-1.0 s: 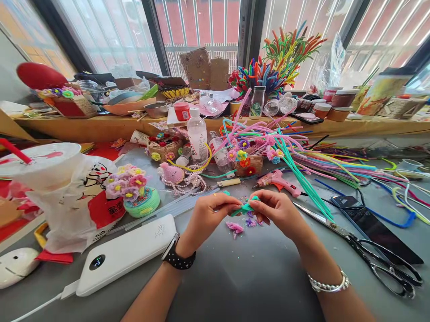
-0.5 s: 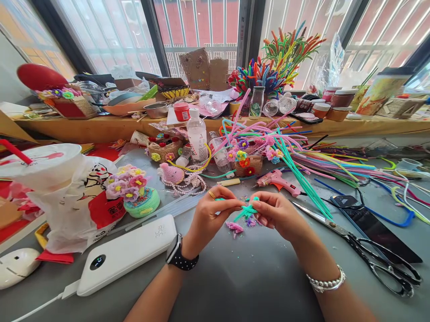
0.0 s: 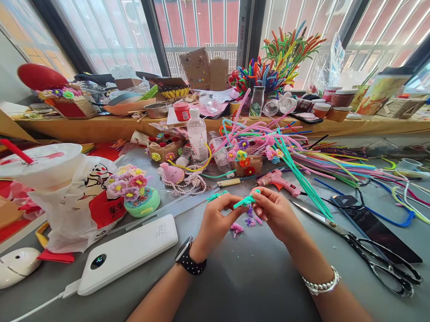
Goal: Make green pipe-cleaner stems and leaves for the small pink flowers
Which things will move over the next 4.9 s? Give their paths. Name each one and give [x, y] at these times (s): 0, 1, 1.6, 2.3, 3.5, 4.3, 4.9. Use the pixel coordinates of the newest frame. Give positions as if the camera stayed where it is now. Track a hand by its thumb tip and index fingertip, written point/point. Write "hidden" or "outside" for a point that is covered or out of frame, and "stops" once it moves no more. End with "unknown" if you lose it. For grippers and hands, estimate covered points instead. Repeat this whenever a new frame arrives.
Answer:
left hand: [248, 208]/[248, 206] [245, 203]/[245, 211] [244, 212]/[250, 206] [241, 214]/[249, 208] [241, 205]/[240, 206] [225, 196]/[239, 187] [238, 210]/[245, 204]
right hand: [253, 194]/[252, 197] [246, 205]/[242, 206] [249, 200]/[247, 201] [248, 199]/[246, 203] [243, 210]/[239, 210] [247, 204]/[247, 210] [246, 207]/[245, 210]

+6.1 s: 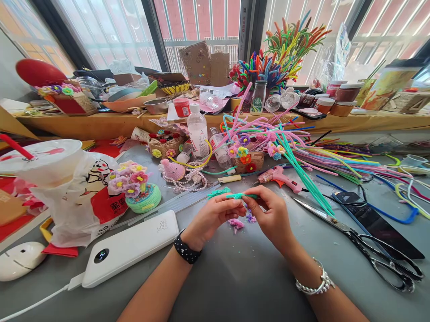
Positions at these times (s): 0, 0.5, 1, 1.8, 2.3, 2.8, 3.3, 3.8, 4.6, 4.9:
left hand: [241, 202]/[244, 204] [242, 203]/[242, 202] [237, 201]/[240, 202] [239, 205]/[240, 202] [238, 202]/[241, 204] [242, 203]/[238, 209] [242, 200]/[240, 203] [244, 201]/[241, 217] [241, 201]/[235, 217] [241, 200]/[240, 212]

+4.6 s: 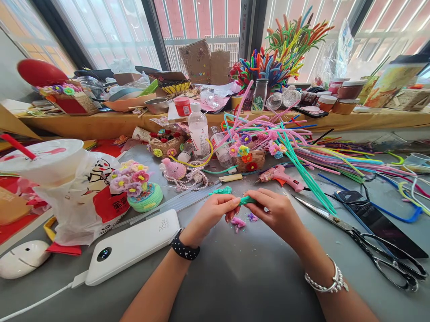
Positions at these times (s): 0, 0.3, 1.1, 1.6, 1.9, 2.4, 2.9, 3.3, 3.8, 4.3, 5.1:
green pipe-cleaner leaf with stem: [246, 199] [246, 198] [245, 194] [245, 193] [246, 194] [247, 197] [250, 193] [249, 195] [257, 207] [257, 206] [244, 199]
left hand: [242, 199]/[236, 216] [242, 198]/[242, 211] [240, 197]/[242, 197] [241, 199]/[245, 198] [242, 201]/[246, 195] [243, 203]/[247, 212] [249, 198]/[255, 212] [249, 201]/[256, 210] [256, 214]/[262, 224] [256, 215]/[262, 223] [241, 197]/[245, 195]
right hand: [248, 204]/[244, 201] [248, 202]/[244, 200] [250, 196]/[243, 196] [251, 197]/[244, 194] [251, 197]/[245, 196] [247, 198]/[248, 203] [263, 187]/[255, 196] [258, 189]/[251, 199] [267, 202]/[237, 210] [262, 208]/[250, 216] [243, 199]/[246, 214]

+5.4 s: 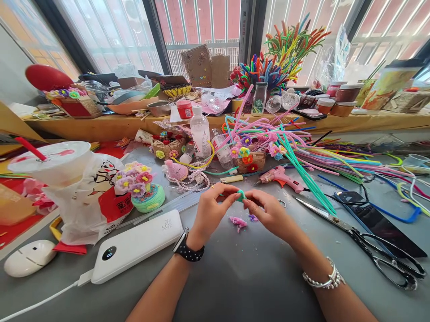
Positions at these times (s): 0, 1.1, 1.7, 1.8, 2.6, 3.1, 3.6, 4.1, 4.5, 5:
green pipe-cleaner leaf with stem: [241, 196] [243, 201] [243, 196] [242, 196] [255, 183] [256, 188] [254, 190] [250, 196] [252, 191] [251, 189]
bunch of green pipe-cleaner leaves: hidden hidden hidden hidden [227, 196] [226, 194] [231, 199] [233, 182] [239, 187] [237, 183]
left hand: [240, 195]/[242, 193] [242, 204]/[248, 202] [240, 195]/[239, 194] [241, 195]/[239, 196] [222, 198]/[226, 191] [221, 197]/[219, 194] [228, 203]/[225, 202] [233, 190]/[230, 188] [243, 195]/[239, 196] [243, 193]/[237, 192]
right hand: [244, 201]/[242, 207] [247, 202]/[242, 209] [246, 201]/[241, 194] [247, 201]/[240, 197] [256, 189]/[257, 190] [252, 193]/[252, 187] [251, 192]/[247, 188] [246, 197]/[243, 194] [249, 194]/[246, 189] [267, 179]/[254, 187]

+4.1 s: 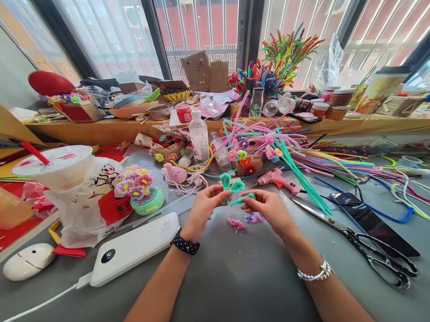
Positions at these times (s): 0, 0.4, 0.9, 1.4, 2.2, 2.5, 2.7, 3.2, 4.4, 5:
green pipe-cleaner leaf with stem: [247, 198] [249, 193] [249, 191] [245, 193] [238, 192] [241, 194] [243, 195] [237, 194] [242, 194] [243, 195]
bunch of green pipe-cleaner leaves: [230, 184] [236, 189] [235, 185] [232, 184] [215, 185] stops
left hand: [231, 192]/[228, 190] [241, 197]/[237, 197] [240, 195]/[234, 194] [238, 193]/[233, 193] [237, 195]/[237, 193] [240, 202]/[242, 198] [244, 202]/[243, 195] [240, 196]/[237, 194] [243, 199]/[242, 193] [245, 201]/[246, 198]
right hand: [244, 199]/[241, 196] [246, 196]/[244, 191] [263, 180]/[251, 188] [251, 190]/[251, 195] [242, 198]/[239, 200] [242, 199]/[240, 195] [245, 196]/[247, 195] [244, 199]/[240, 198] [246, 195]/[245, 196] [248, 193]/[249, 195]

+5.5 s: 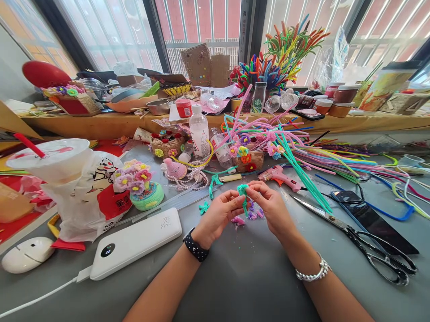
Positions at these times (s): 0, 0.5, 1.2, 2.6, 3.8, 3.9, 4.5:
left hand: [245, 197]/[243, 198] [246, 199]/[244, 200] [245, 198]/[244, 200] [246, 202]/[244, 204] [238, 192]/[238, 193] stops
right hand: [248, 190]/[245, 193] [247, 192]/[245, 197] [248, 192]/[248, 195] [245, 194]/[248, 204] [246, 202]/[237, 191] stops

